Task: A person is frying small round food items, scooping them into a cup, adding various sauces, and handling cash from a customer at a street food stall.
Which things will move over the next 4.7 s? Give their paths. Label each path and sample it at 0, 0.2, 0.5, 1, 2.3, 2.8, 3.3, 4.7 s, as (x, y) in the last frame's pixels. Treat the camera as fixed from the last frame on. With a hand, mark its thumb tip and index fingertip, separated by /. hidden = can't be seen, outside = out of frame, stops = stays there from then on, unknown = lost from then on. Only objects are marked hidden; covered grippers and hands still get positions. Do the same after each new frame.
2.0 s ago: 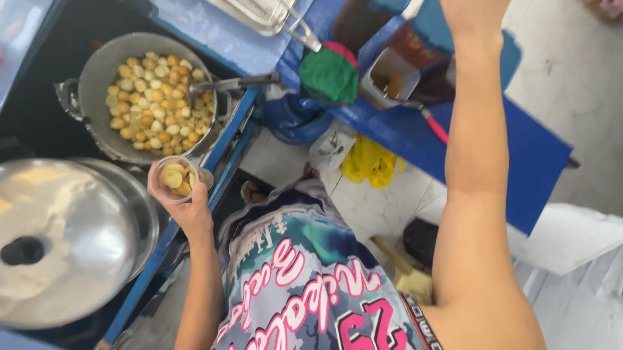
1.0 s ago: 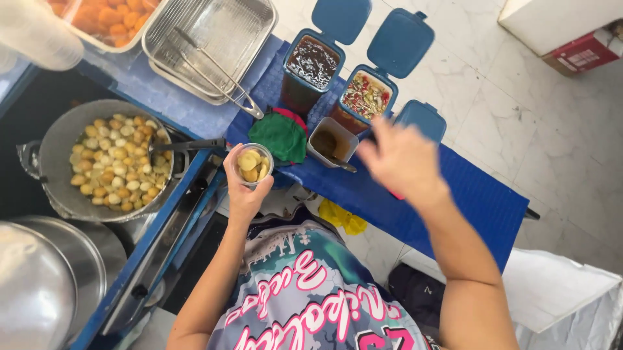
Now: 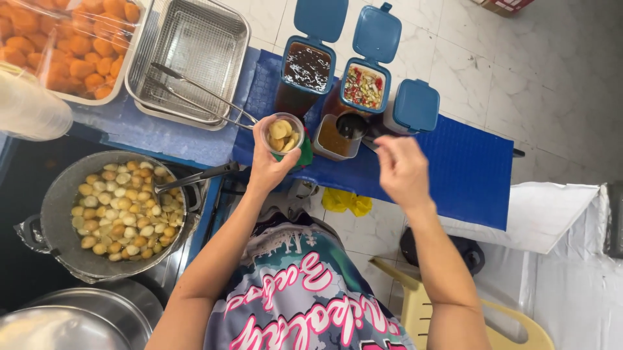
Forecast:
clear plastic cup of fried balls: (283, 134) (285, 128) (283, 122) (290, 93) (292, 93) (296, 95) (333, 122) (338, 115)
small black sauce ladle with metal handle: (362, 134) (355, 81) (327, 65) (338, 66) (337, 65) (337, 77) (377, 76) (391, 81)
left hand: (301, 151)/(274, 118) (303, 144)/(274, 109) (299, 136)/(275, 106) (308, 104)/(282, 76) (316, 105)/(278, 74) (320, 107)/(281, 77) (346, 136)/(324, 104) (356, 130)/(327, 95)
right hand: (383, 147)/(375, 143) (382, 84)/(379, 83) (338, 70)/(334, 68) (365, 56)/(360, 60) (367, 56)/(361, 59) (372, 103)/(351, 103) (391, 56)/(391, 66) (410, 106)/(396, 109)

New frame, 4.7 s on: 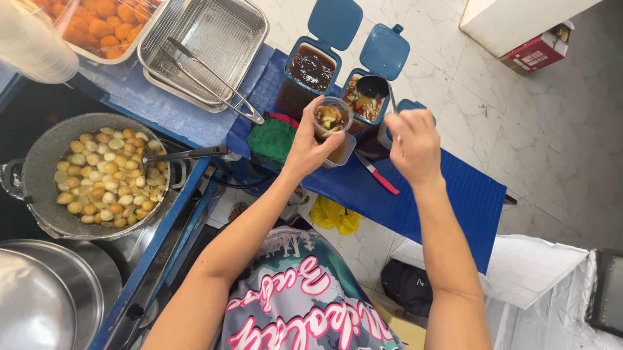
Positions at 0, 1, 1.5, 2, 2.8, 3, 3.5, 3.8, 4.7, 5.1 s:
clear plastic cup of fried balls: (331, 117) (178, 202) (101, 307) outside outside stops
small black sauce ladle with metal handle: (386, 93) (337, 156) hidden hidden hidden hidden hidden hidden hidden hidden
left hand: (345, 135)/(324, 97) (209, 202)/(152, 191) (131, 295)/(73, 306) outside outside outside outside outside outside outside
right hand: (400, 120)/(386, 120) (418, 83)/(425, 66) outside/(380, 6) (348, 64)/(330, 63) (246, 194)/(247, 194) (215, 215)/(213, 216) outside outside outside outside

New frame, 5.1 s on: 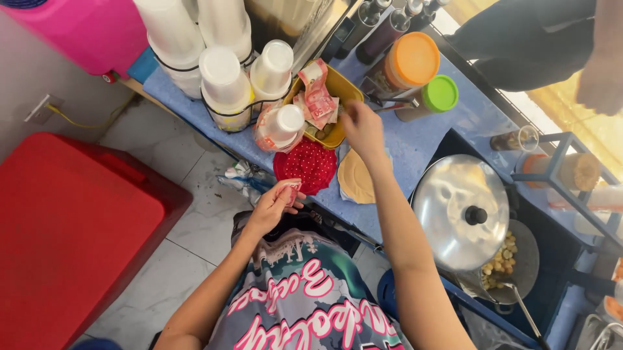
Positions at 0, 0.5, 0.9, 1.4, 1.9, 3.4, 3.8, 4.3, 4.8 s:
folded pink banknote: (290, 192) (266, 192) (267, 187) (271, 187) (262, 183) (281, 175) (285, 174) (259, 184) (255, 182)
bunch of red and orange banknotes: (315, 95) (309, 104) (327, 119) (283, 195) (269, 193) (285, 184) (288, 178) (264, 189) (260, 187)
left hand: (288, 189)/(299, 178) (267, 189)/(275, 179) (267, 181)/(277, 175) (284, 186)/(284, 179) (267, 187)/(274, 169) (289, 188)/(294, 160) (302, 197)/(296, 161) (276, 187)/(276, 168) (271, 184)/(272, 167)
right hand: (343, 115)/(346, 106) (311, 93)/(322, 79) (337, 116)/(338, 117) (323, 140)/(310, 130) (321, 113)/(328, 102) (350, 164)/(353, 156) (285, 211)/(288, 183) (305, 114)/(320, 111) (315, 109)/(314, 95)

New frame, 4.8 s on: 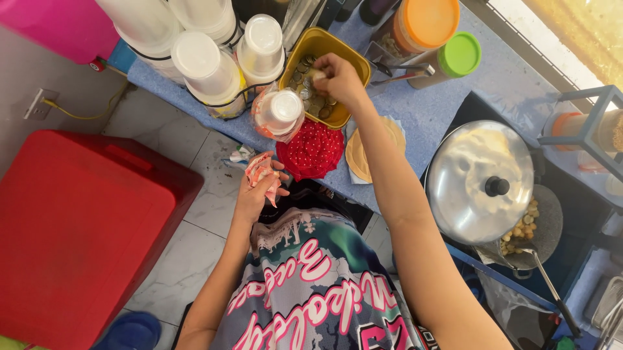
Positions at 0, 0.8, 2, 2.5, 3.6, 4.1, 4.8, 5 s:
folded pink banknote: (259, 170) (258, 169) (275, 174) (284, 200) (313, 188) (301, 205) (286, 225) (274, 250)
bunch of red and orange banknotes: (264, 177) (263, 176) (280, 182) (285, 206) (315, 190) (303, 207) (287, 226) (276, 252)
coins for change: (318, 76) (314, 70) (564, 15) hidden hidden hidden hidden hidden
left hand: (275, 172)/(275, 153) (273, 175)/(270, 152) (290, 178)/(289, 157) (293, 193)/(292, 190) (312, 184)/(313, 180) (328, 155)/(327, 158) (285, 227)/(282, 227) (275, 253)/(272, 254)
right hand: (317, 84)/(314, 69) (311, 85)/(313, 72) (599, 1)/outside outside (366, 165)/(372, 147) (342, 152)/(361, 126) (373, 163)/(376, 144) (346, 220)/(338, 218)

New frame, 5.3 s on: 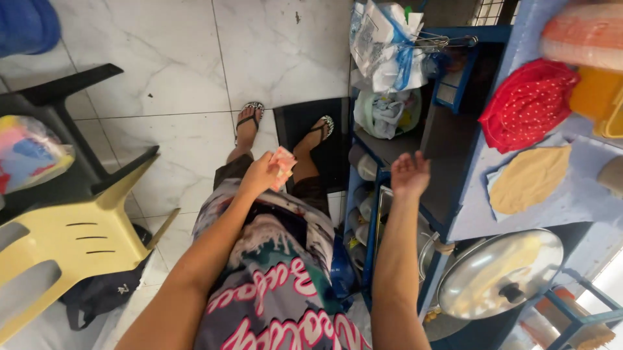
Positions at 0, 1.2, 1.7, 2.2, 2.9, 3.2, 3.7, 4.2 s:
folded pink banknote: (282, 165) (268, 166) (268, 167) (270, 164) (450, 118) hidden hidden hidden
bunch of red and orange banknotes: (282, 168) (268, 169) (268, 169) (269, 166) (450, 118) hidden hidden hidden
left hand: (277, 166)/(273, 163) (262, 169)/(258, 172) (263, 167)/(261, 169) (264, 162)/(263, 166) (362, 146)/(359, 119) (253, 180)/(241, 164) (234, 186)/(223, 182) (205, 155)/(204, 140)
right hand: (429, 160)/(418, 154) (486, 77)/(490, 77) (482, 91)/(507, 77) (486, 84)/(501, 74) (446, 116)/(448, 117) (393, 154)/(393, 155) (294, 195)/(297, 184) (518, 169)/(560, 180)

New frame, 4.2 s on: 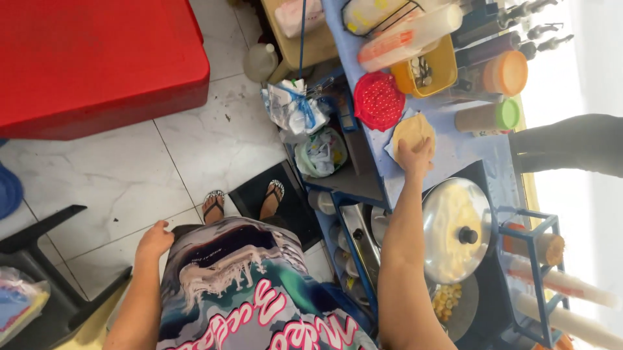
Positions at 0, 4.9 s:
left hand: (171, 233)/(167, 223) (210, 246)/(205, 235)

